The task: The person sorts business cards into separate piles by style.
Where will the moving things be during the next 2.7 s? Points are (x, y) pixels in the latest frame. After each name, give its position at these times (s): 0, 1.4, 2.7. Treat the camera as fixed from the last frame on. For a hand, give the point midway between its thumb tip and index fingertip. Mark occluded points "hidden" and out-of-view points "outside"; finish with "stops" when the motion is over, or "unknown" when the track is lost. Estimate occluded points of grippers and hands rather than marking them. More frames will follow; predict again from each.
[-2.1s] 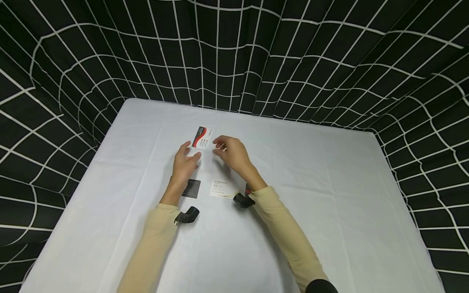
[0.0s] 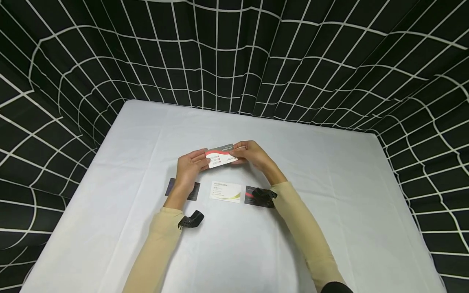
white business card with red wave and gray edge: (221, 156) (260, 196) (261, 196)
left hand: (213, 155) (259, 187) (257, 189)
right hand: (235, 152) (276, 200) (277, 201)

